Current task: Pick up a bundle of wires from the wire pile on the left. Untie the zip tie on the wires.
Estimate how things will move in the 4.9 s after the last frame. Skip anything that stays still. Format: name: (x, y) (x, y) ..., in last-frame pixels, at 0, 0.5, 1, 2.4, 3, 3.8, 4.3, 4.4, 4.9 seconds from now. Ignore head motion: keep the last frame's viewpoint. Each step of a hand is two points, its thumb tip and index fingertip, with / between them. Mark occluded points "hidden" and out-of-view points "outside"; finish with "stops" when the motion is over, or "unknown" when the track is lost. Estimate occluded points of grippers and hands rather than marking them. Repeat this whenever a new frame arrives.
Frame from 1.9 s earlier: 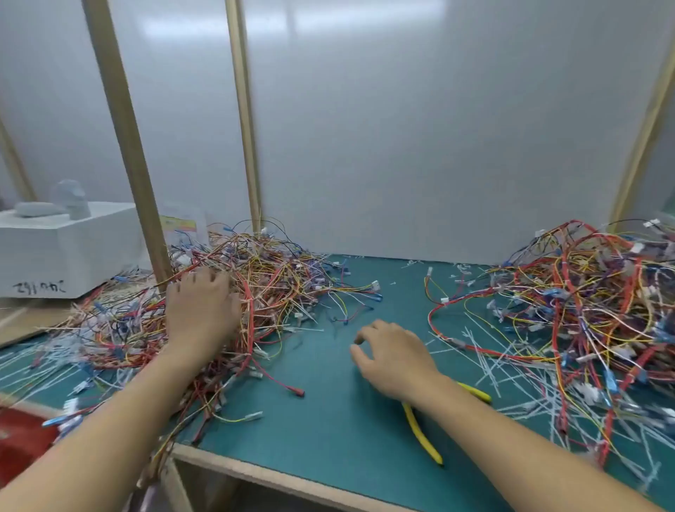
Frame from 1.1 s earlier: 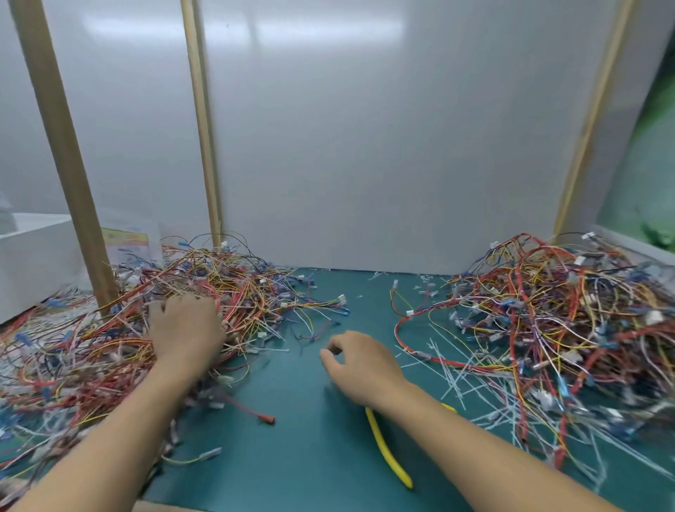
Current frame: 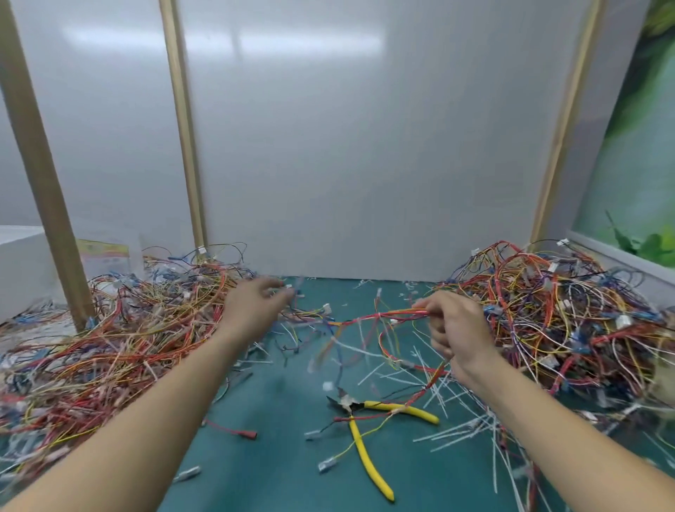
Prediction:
multicolored wire bundle with zip ties: (395, 316) (424, 288) (415, 310) (370, 308) (371, 312) (382, 321) (375, 323) stops
left hand: (291, 289)/(282, 284) (379, 297)/(381, 309) (345, 314)/(339, 330) (371, 332)/(374, 332) (360, 324)/(365, 328) (370, 347)/(385, 333) (376, 353)/(374, 347) (378, 355)/(377, 348) (377, 358)/(378, 334)
right hand: (430, 304)/(416, 308) (460, 286)/(449, 283) (433, 296)/(423, 282) (378, 350)/(375, 362) (382, 363)/(374, 365) (385, 344)/(387, 344) (379, 349)/(384, 352) (380, 350)/(385, 354) (377, 352)/(383, 361)

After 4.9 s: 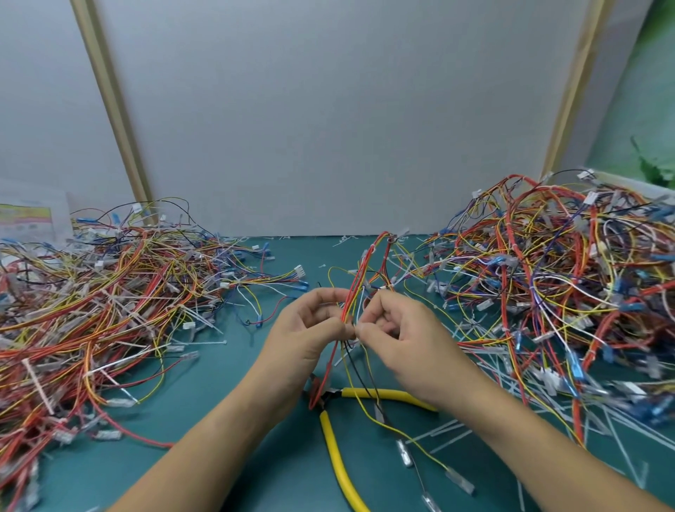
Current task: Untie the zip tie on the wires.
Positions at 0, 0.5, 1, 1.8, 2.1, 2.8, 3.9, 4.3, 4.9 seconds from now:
multicolored wire bundle with zip ties: (356, 290) (358, 285) (404, 274) (345, 297) (350, 301) (356, 317) (343, 334) (341, 342) (355, 319)
left hand: (354, 332)/(357, 300) (353, 320)/(356, 290) (314, 308)/(337, 311) (348, 307)/(358, 301) (347, 311)/(368, 297) (336, 324)/(349, 317) (347, 293)/(344, 324) (357, 310)/(363, 325) (361, 309)/(364, 302)
right hand: (355, 325)/(364, 336) (364, 312)/(372, 322) (413, 268)/(421, 281) (362, 337)/(370, 350) (373, 293)/(356, 286) (371, 300)/(375, 326) (346, 368)/(365, 381) (331, 407)/(344, 419) (372, 325)/(374, 326)

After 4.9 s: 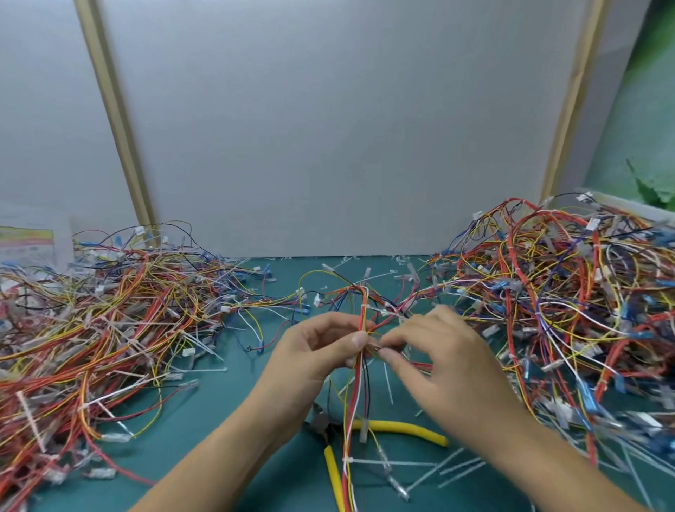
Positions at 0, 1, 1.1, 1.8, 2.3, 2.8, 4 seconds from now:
multicolored wire bundle with zip ties: (361, 348) (369, 361) (369, 362) (360, 360) (363, 363) (362, 362) (355, 367)
left hand: (367, 339)/(370, 330) (380, 369)/(382, 348) (380, 370)/(381, 349) (370, 338)/(378, 347) (366, 339)/(376, 342) (376, 367)/(377, 356) (354, 336)/(348, 331)
right hand: (378, 355)/(380, 355) (385, 369)/(397, 373) (385, 368)/(397, 370) (377, 386)/(388, 396) (384, 354)/(386, 357) (379, 365)/(383, 373) (360, 405)/(366, 413)

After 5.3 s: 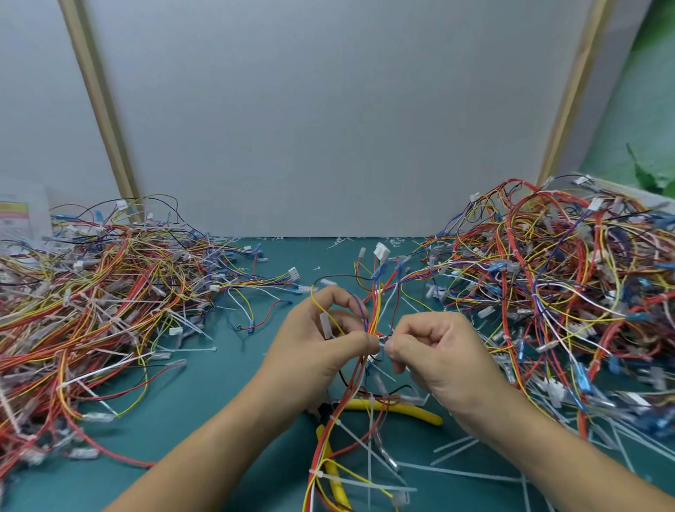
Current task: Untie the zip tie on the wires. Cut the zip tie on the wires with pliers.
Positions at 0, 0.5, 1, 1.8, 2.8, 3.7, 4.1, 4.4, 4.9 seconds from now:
multicolored wire bundle with zip ties: (369, 348) (386, 346) (417, 348) (402, 364) (404, 373) (342, 326) (346, 294) (300, 268) (261, 242)
left hand: (379, 344)/(368, 323) (351, 292)/(359, 309) (334, 342)/(337, 350) (370, 323)/(345, 308) (365, 343)/(379, 338) (346, 282)/(344, 301) (346, 285)/(345, 319) (309, 281)/(322, 294) (244, 279)/(269, 273)
right hand: (387, 345)/(398, 371) (406, 333)/(413, 359) (432, 298)/(437, 325) (380, 327)/(376, 352) (387, 340)/(391, 353) (392, 321)/(386, 309) (348, 288)/(348, 312) (369, 270)/(373, 265) (361, 411)/(356, 395)

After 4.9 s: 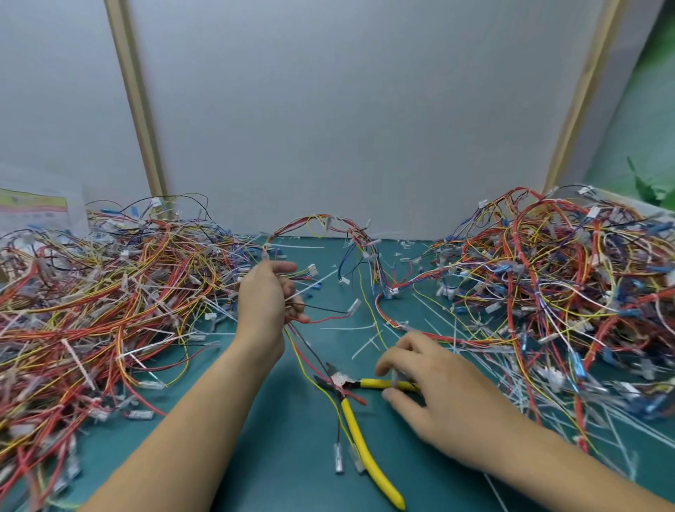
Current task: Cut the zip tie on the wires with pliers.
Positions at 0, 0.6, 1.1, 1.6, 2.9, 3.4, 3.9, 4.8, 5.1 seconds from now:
multicolored wire bundle with zip ties: (290, 238) (299, 234) (291, 233) (287, 233) (354, 244) (353, 246) (353, 246) (339, 251) (330, 260)
yellow-handled cutting pliers: (361, 410) (361, 410) (367, 406) (437, 358) (406, 335) (410, 335) (411, 334) (430, 312) (419, 319)
left hand: (274, 270)/(296, 266) (291, 254)/(307, 259) (273, 268)/(295, 271) (282, 260)/(293, 253) (365, 284)/(358, 227) (365, 286)/(356, 232) (365, 287)/(356, 234) (361, 284)/(358, 264) (340, 272)/(342, 260)
right hand: (380, 387)/(376, 374) (357, 415)/(364, 379) (354, 461)/(374, 382) (434, 356)/(424, 366) (425, 321)/(396, 341) (428, 318)/(398, 339) (420, 324)/(398, 345) (443, 300)/(412, 311) (432, 318)/(399, 319)

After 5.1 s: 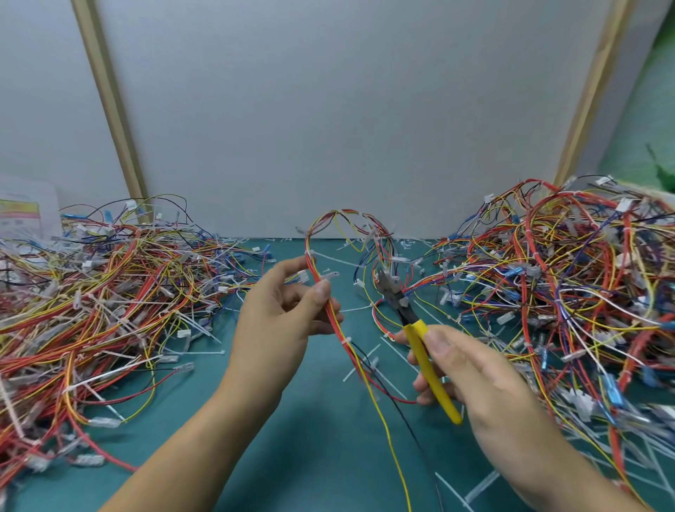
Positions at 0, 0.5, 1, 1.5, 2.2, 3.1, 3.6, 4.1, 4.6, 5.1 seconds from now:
multicolored wire bundle with zip ties: (314, 269) (325, 276) (339, 282) (349, 293) (393, 325) (356, 294) (353, 292) (351, 291) (354, 291) (358, 294)
yellow-handled cutting pliers: (420, 340) (417, 342) (404, 356) (403, 365) (444, 324) (419, 346) (416, 360) stops
left hand: (325, 282)/(328, 268) (331, 288)/(338, 279) (337, 290)/(342, 270) (350, 305)/(349, 301) (403, 367)/(392, 336) (368, 319)/(361, 273) (367, 316)/(356, 272) (362, 315)/(356, 271) (365, 318)/(360, 271) (365, 322)/(361, 275)
right hand: (435, 341)/(396, 340) (431, 342)/(394, 341) (420, 344)/(381, 362) (408, 344)/(381, 368) (409, 358)/(416, 333) (435, 328)/(398, 346) (424, 343)/(398, 365) (417, 334)/(395, 358) (423, 344)/(393, 360) (426, 344)/(400, 373)

